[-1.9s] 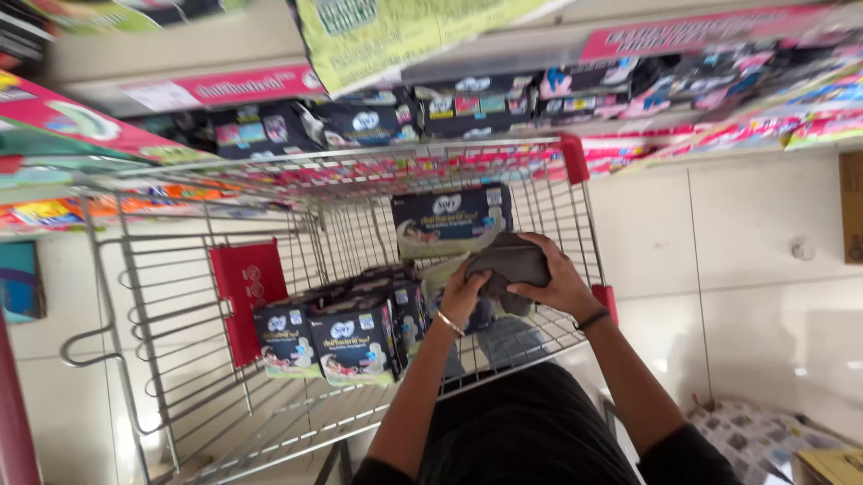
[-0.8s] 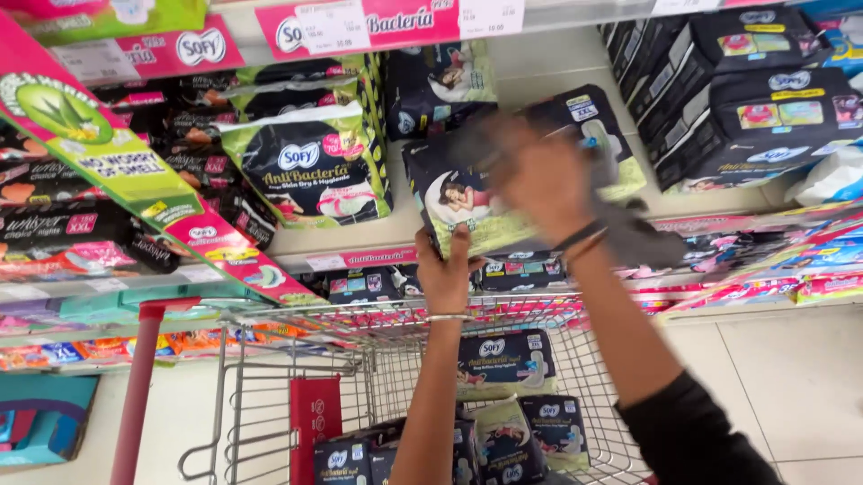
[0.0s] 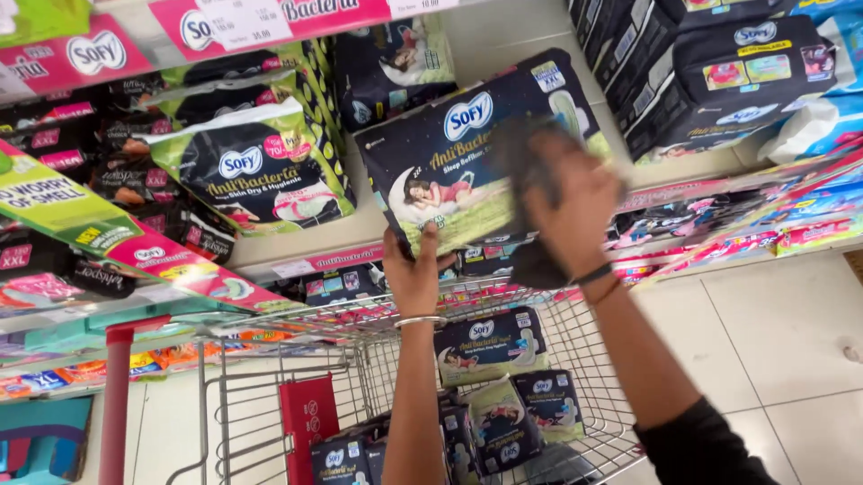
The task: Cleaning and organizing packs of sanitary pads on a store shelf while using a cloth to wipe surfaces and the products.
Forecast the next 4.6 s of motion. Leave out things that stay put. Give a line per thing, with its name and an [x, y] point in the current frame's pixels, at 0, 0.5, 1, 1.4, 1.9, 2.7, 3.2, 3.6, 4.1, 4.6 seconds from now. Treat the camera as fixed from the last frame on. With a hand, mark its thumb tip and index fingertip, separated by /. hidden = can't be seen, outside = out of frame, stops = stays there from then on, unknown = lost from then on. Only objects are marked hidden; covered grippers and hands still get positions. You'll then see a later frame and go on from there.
dark grey cloth: [537, 189] [620, 115] [582, 128] [574, 146] [546, 148] [521, 148] [577, 153] [581, 161] [553, 158] [576, 149]
large navy Sofy pad pack: [479, 155] [504, 165] [483, 177] [488, 203] [476, 212] [495, 210] [497, 185] [495, 185] [469, 185] [458, 210]
left hand: [430, 225]/[415, 214] [460, 244]/[410, 197] [439, 265]/[436, 211] [460, 288]/[422, 254] [461, 262]/[406, 242] [496, 286]/[420, 248] [502, 283]/[441, 231] [433, 268]/[425, 214] [456, 252]/[379, 252] [427, 281]/[353, 264]
right hand: [528, 188]/[537, 143] [636, 91]/[673, 43] [590, 109]/[605, 65] [577, 112]/[588, 70] [520, 154]/[525, 107] [472, 174]/[457, 123] [569, 167]/[574, 123] [572, 128]/[582, 78] [537, 141]/[543, 102] [547, 91]/[535, 85]

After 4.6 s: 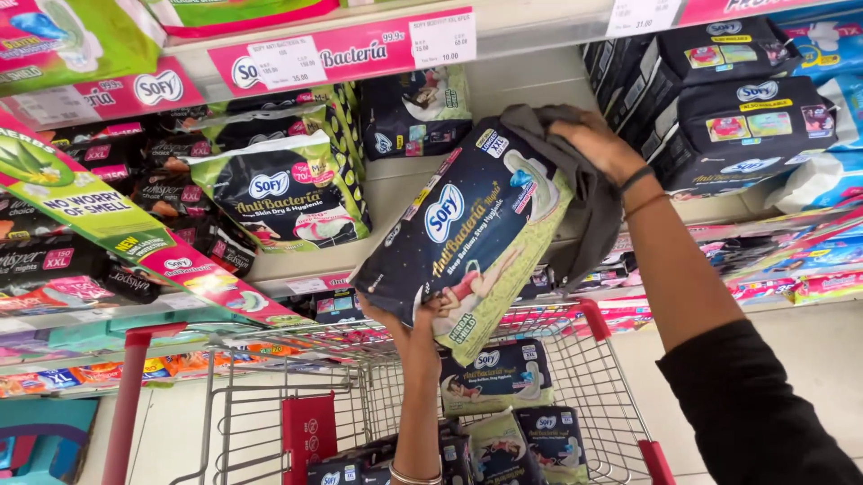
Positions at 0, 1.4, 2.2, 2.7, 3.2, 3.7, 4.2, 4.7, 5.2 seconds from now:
dark grey cloth: [580, 182] [572, 239] [572, 239] [572, 239] [572, 239] [572, 239] [572, 239] [549, 168] [454, 243]
large navy Sofy pad pack: [465, 236] [414, 110] [419, 105] hidden hidden hidden hidden [401, 101] [401, 101]
large navy Sofy pad pack: [495, 376] [495, 376] [495, 376] [495, 376] [480, 392] [489, 377] [503, 371] [430, 271] [457, 263]
left hand: [430, 303]/[361, 284] [408, 131]/[412, 84] [402, 114]/[393, 75] [462, 352]/[462, 341] [439, 384]/[410, 405] [449, 379]/[444, 391] [440, 398]/[421, 366] [371, 324]/[360, 314] [435, 335]/[378, 340]
right hand: [550, 128]/[540, 122] [443, 134]/[471, 55] [445, 104]/[461, 63] [501, 344]/[503, 333] [508, 386]/[528, 375] [521, 367]/[526, 351] [575, 360]/[572, 323] [538, 191]/[550, 131] [452, 290]/[442, 240]

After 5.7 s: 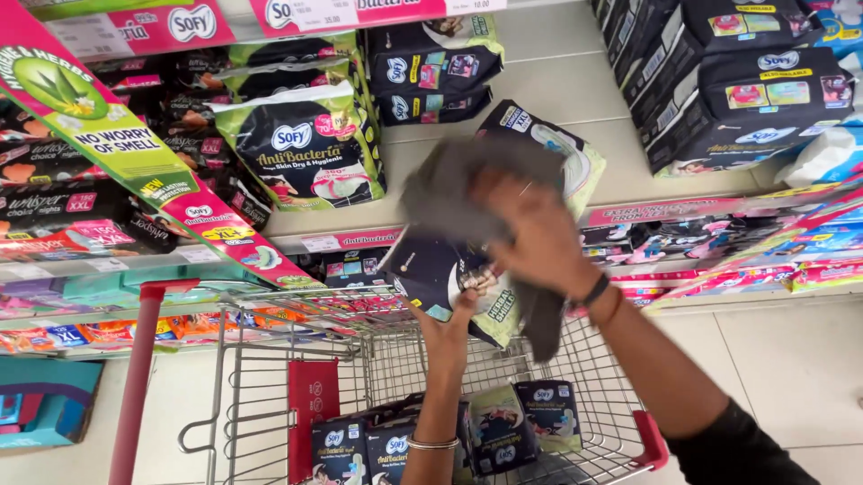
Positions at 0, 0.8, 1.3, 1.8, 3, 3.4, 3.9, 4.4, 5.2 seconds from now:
dark grey cloth: [479, 202] [595, 140] [578, 203] [513, 196] [547, 164] [651, 117] [579, 169] [614, 129] [614, 129]
large navy Sofy pad pack: [488, 226] [524, 188] [545, 186] [574, 194] [623, 157] [545, 178] [481, 218] [487, 248] [489, 100]
left hand: [471, 292]/[407, 291] [482, 277]/[432, 249] [510, 273]/[503, 234] [474, 248]/[426, 229] [504, 260]/[415, 214] [517, 254]/[460, 208] [461, 287]/[415, 256] [437, 329]/[442, 291] [456, 179]/[407, 143]
right hand: [494, 241]/[482, 195] [595, 149]/[610, 109] [635, 217]/[619, 188] [522, 260]/[544, 201] [558, 212]/[575, 152] [640, 125]/[681, 83] [568, 205]/[612, 173] [617, 175]/[621, 162] [570, 105]/[579, 41]

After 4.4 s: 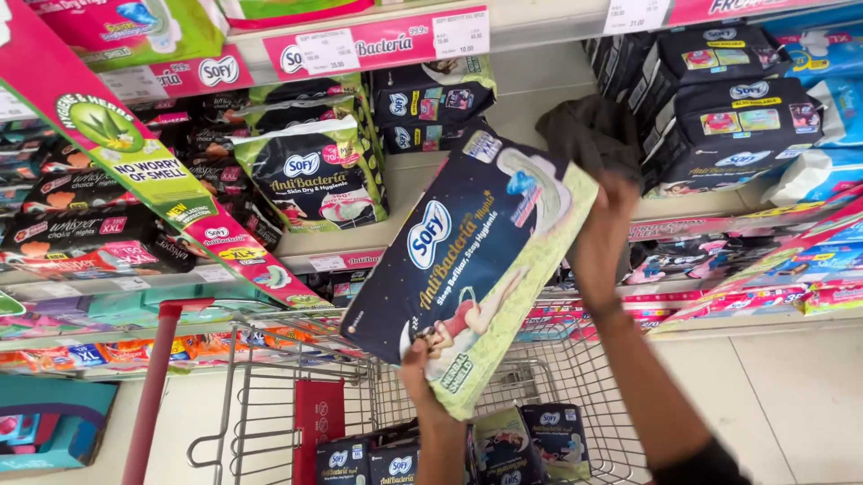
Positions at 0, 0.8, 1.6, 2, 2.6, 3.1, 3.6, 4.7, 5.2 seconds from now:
dark grey cloth: [593, 141] [593, 141] [593, 141] [593, 141] [593, 141] [581, 168] [467, 179] [404, 244] [404, 244]
large navy Sofy pad pack: [469, 263] [465, 129] [430, 80] [424, 86] [423, 75] stops
small navy Sofy pad pack: [504, 447] [504, 447] [504, 447] [504, 447] [504, 447] [504, 447] [504, 447] [512, 466] [508, 464]
left hand: [425, 340]/[432, 304] [440, 199]/[395, 167] [435, 127]/[396, 75] [430, 128]/[402, 80] [450, 148]/[445, 110] [567, 247]/[547, 188] [448, 210]/[429, 169] [489, 463]/[477, 434] [519, 458]/[483, 423]
right hand: [596, 193]/[601, 180] [541, 131]/[549, 73] [461, 59]/[470, 45] [441, 92]/[455, 59] [480, 136]/[481, 100] [563, 184]/[566, 134] [465, 186]/[477, 140] [517, 484]/[535, 447] [522, 480]/[535, 451]

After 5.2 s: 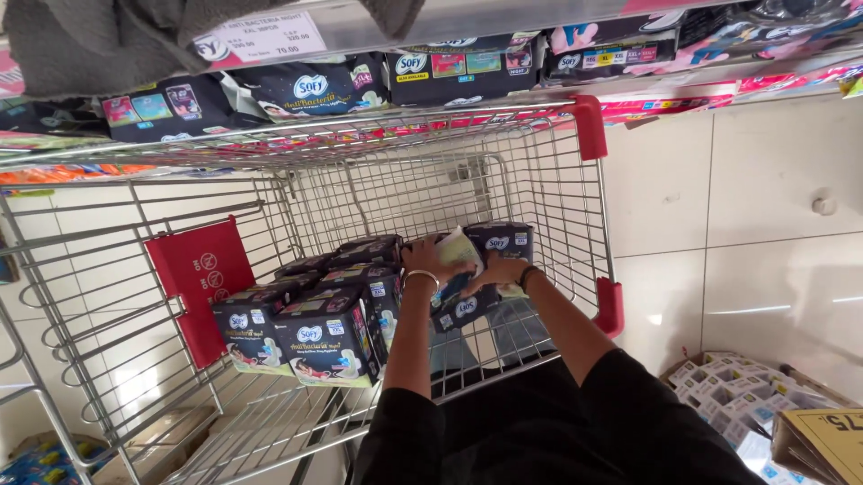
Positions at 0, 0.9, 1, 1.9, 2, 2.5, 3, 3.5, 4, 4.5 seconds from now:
dark grey cloth: [148, 34] [148, 34] [148, 34] outside outside outside outside outside outside outside
small navy Sofy pad pack: [456, 276] [473, 181] [484, 173] outside outside outside outside outside outside outside
left hand: [468, 274]/[431, 235] [455, 216]/[433, 206] [452, 211]/[429, 195] outside outside outside outside outside outside unknown
right hand: [469, 293]/[489, 259] [489, 203]/[501, 181] [506, 194]/[519, 162] outside outside unknown

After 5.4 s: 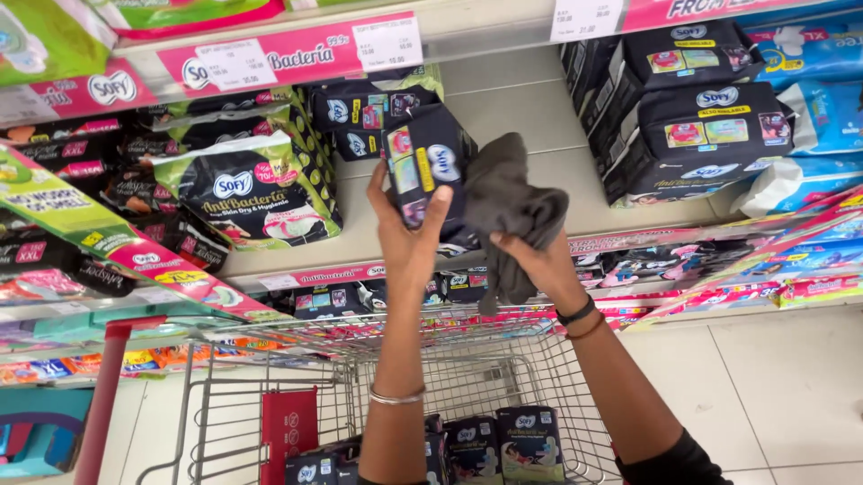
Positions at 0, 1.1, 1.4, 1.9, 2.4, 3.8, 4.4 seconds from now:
dark grey cloth: [512, 209] [537, 175] [473, 220] [415, 204] stops
small navy Sofy pad pack: [434, 175] [433, 206] [363, 209] [432, 220] [534, 142] hidden hidden
left hand: [439, 193]/[383, 160] [399, 250]/[372, 209] [358, 282]/[286, 248] [441, 254]/[358, 232] [503, 203]/[456, 140] [530, 31]/[521, 24] [563, 83]/[546, 70]
right hand: [502, 232]/[516, 200] [534, 202]/[505, 184] [438, 228]/[465, 196] [463, 268]/[529, 196] [539, 191]/[570, 152] [549, 135]/[557, 97] [570, 139]/[564, 112]

